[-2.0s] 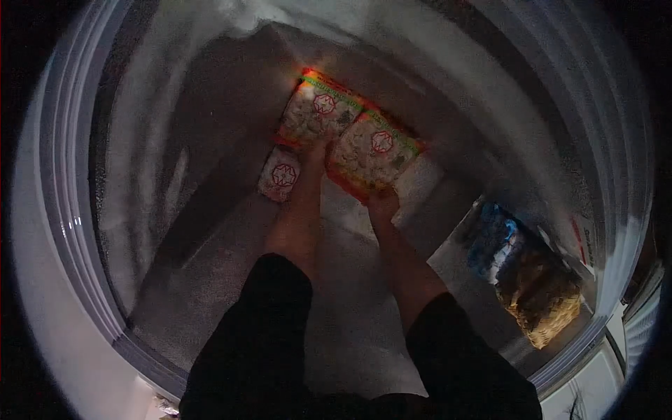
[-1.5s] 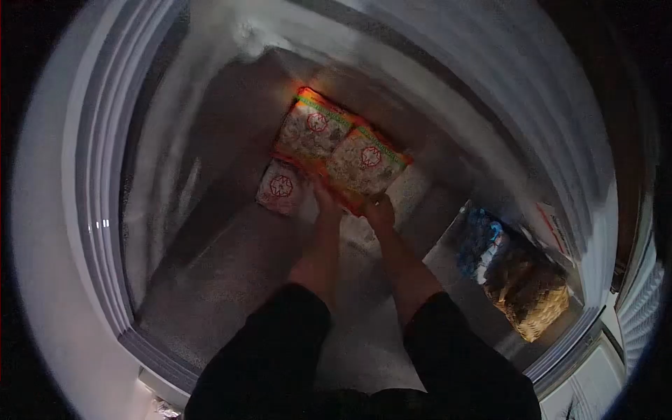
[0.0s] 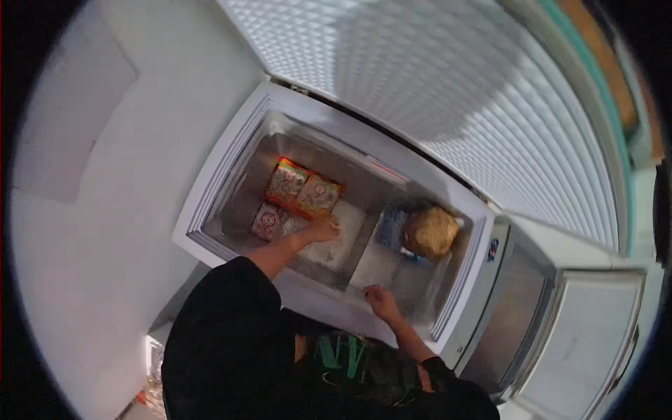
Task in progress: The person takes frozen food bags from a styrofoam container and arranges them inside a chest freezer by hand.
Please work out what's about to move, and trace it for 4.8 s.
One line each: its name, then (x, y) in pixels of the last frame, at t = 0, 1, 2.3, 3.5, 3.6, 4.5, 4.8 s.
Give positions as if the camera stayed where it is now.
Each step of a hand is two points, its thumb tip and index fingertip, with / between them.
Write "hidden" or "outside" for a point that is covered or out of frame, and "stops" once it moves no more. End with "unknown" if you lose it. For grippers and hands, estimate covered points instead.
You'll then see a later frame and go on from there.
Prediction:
white styrofoam box of frozen food: hidden hidden outside (313, 414) (315, 414) (310, 407) (310, 409)
left hand: (336, 233)/(332, 228) (360, 341)/(361, 333) outside/(360, 419) (327, 387)/(337, 379) (326, 387)/(337, 380) (330, 385)/(343, 381) (320, 390)/(323, 395)
right hand: (368, 295)/(366, 292) (407, 379)/(416, 371) (342, 415)/(340, 413) (299, 394)/(289, 393) (300, 394)/(289, 393) (282, 397)/(274, 393) (277, 394)/(270, 391)

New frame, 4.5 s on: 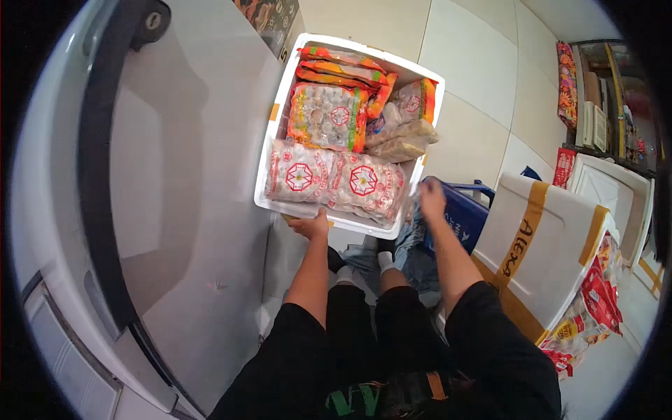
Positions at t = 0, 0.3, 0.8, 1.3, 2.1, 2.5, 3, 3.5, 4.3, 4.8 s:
orange-edged bag of frozen meatballs: (329, 118) (329, 118) (329, 118) (329, 118) (329, 118) (325, 117) (332, 113) (354, 187) (373, 399) outside
white styrofoam box of frozen food: (352, 136) (353, 137) (351, 139) (347, 137) (354, 129) (356, 134) (368, 141) stops
left hand: (317, 210)/(294, 218) (344, 222)/(335, 205) (325, 220)/(324, 209) (321, 217)/(321, 210) (327, 206)/(327, 196) (369, 125)/(370, 117) (345, 125)/(342, 123) (377, 218)/(372, 175) outside unknown
right hand: (419, 184)/(428, 180) (418, 164)/(426, 156) (406, 167)/(416, 165) (404, 176)/(415, 172) (404, 173)/(414, 169) (407, 175)/(421, 176) (407, 181)/(430, 158) (383, 219)/(391, 177) outside outside

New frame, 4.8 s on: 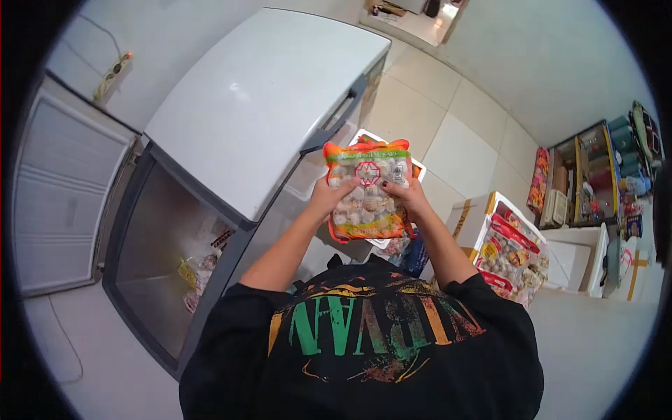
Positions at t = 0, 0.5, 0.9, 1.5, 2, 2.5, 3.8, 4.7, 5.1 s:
orange-edged bag of frozen meatballs: (368, 191) (336, 211) (353, 199) (343, 212) (353, 211) (368, 205) (353, 223) (362, 224) (363, 223)
left hand: (356, 180)/(354, 174) (317, 214)/(311, 209) (345, 199)/(334, 200) (348, 205)/(345, 222) (359, 223)/(358, 241) (382, 245)/(378, 244) (378, 235)/(376, 249) (366, 259)/(368, 259) (348, 242)/(357, 251)
right hand: (384, 186)/(383, 174) (345, 202)/(340, 195) (353, 181)/(340, 185) (331, 202)/(321, 205) (345, 206)/(333, 214) (369, 197)/(356, 212) (343, 197)/(332, 205) (352, 204)/(341, 214) (356, 206)/(342, 226)

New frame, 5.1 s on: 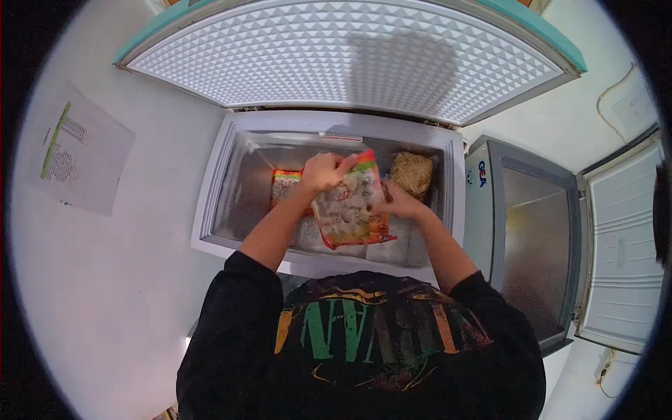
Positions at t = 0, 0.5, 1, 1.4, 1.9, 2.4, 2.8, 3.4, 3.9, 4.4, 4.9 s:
orange-edged bag of frozen meatballs: (350, 202) (371, 206) (338, 211) (315, 202) (299, 196) (299, 198) (299, 199) (293, 194) stops
left hand: (356, 159)/(341, 169) (348, 189)/(319, 171) (297, 214)/(305, 213) (286, 206)/(287, 209) (282, 197)/(282, 201) (282, 200)/(281, 204) (287, 200)/(283, 205) (319, 220)/(316, 217) (258, 195)/(277, 185) (317, 223)/(319, 218) (405, 273)/(401, 271)
right hand: (367, 209)/(370, 189) (376, 194)/(378, 191) (335, 196)/(339, 195) (322, 202)/(324, 200) (349, 226)/(349, 225) (338, 213)/(337, 213) (333, 210)/(333, 210) (338, 242)/(340, 242) (341, 182)/(317, 183) (374, 240)/(373, 239) (423, 303)/(419, 300)

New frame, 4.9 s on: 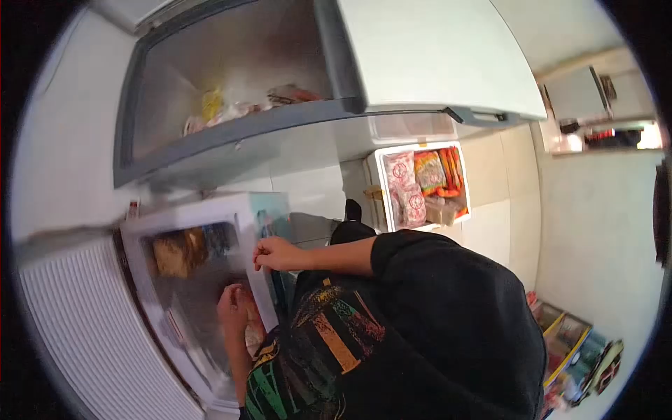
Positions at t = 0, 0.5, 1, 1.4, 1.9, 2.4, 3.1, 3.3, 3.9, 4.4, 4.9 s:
orange-edged bag of frozen meatballs: (428, 171) (428, 171) (428, 171) (428, 171) (430, 172) (437, 171) (482, 201) (462, 172) (235, 160) (239, 187) (249, 181)
left hand: (238, 289)/(239, 288) (414, 168)/(413, 167) (421, 179)/(424, 182) (423, 182)/(425, 180) (417, 182)/(417, 180) (426, 173)/(426, 173) (488, 157)/(482, 159) (466, 139)/(460, 137) (188, 202)/(188, 200) (235, 211)/(233, 215) (209, 201)/(213, 207)
right hand: (260, 261)/(260, 263) (417, 178)/(414, 179) (439, 190)/(440, 191) (440, 182)/(446, 193) (436, 176)/(440, 190) (450, 178)/(446, 180) (521, 214)/(515, 201) (514, 185)/(505, 172) (213, 102)/(208, 110) (221, 169)/(219, 171) (224, 171)/(223, 173)

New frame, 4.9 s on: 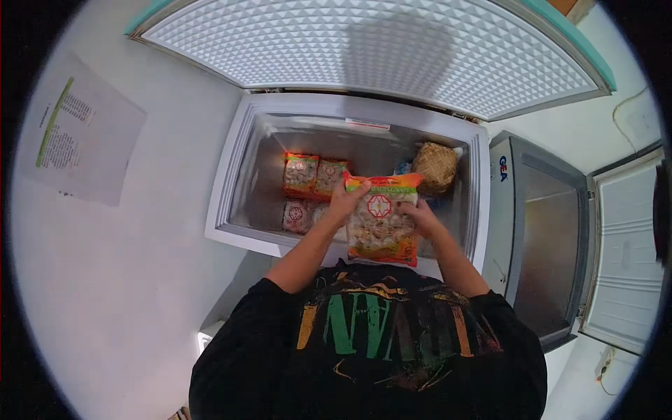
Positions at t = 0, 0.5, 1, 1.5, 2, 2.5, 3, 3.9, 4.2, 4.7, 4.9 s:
orange-edged bag of frozen meatballs: (381, 217) (376, 208) (377, 204) (378, 187) (372, 188) (370, 189) (379, 193) (334, 169) (328, 167) (334, 173) (334, 170)
left hand: (368, 183)/(361, 179) (369, 170)/(356, 168) (366, 160)/(349, 162) (361, 173)/(353, 169) (367, 190)/(353, 186) (364, 194)/(356, 192) (348, 177)/(350, 179) (314, 187)/(323, 184) (313, 183)/(317, 181) (319, 186)/(321, 184) (320, 183)/(322, 179)
right hand: (397, 206)/(396, 201) (388, 175)/(392, 175) (386, 168)/(394, 168) (400, 150)/(400, 155) (399, 152)/(402, 162) (400, 168)/(407, 164) (387, 213)/(392, 196) (328, 176)/(334, 176) (325, 176)/(336, 175) (371, 203)/(373, 202) (361, 202)/(363, 201)

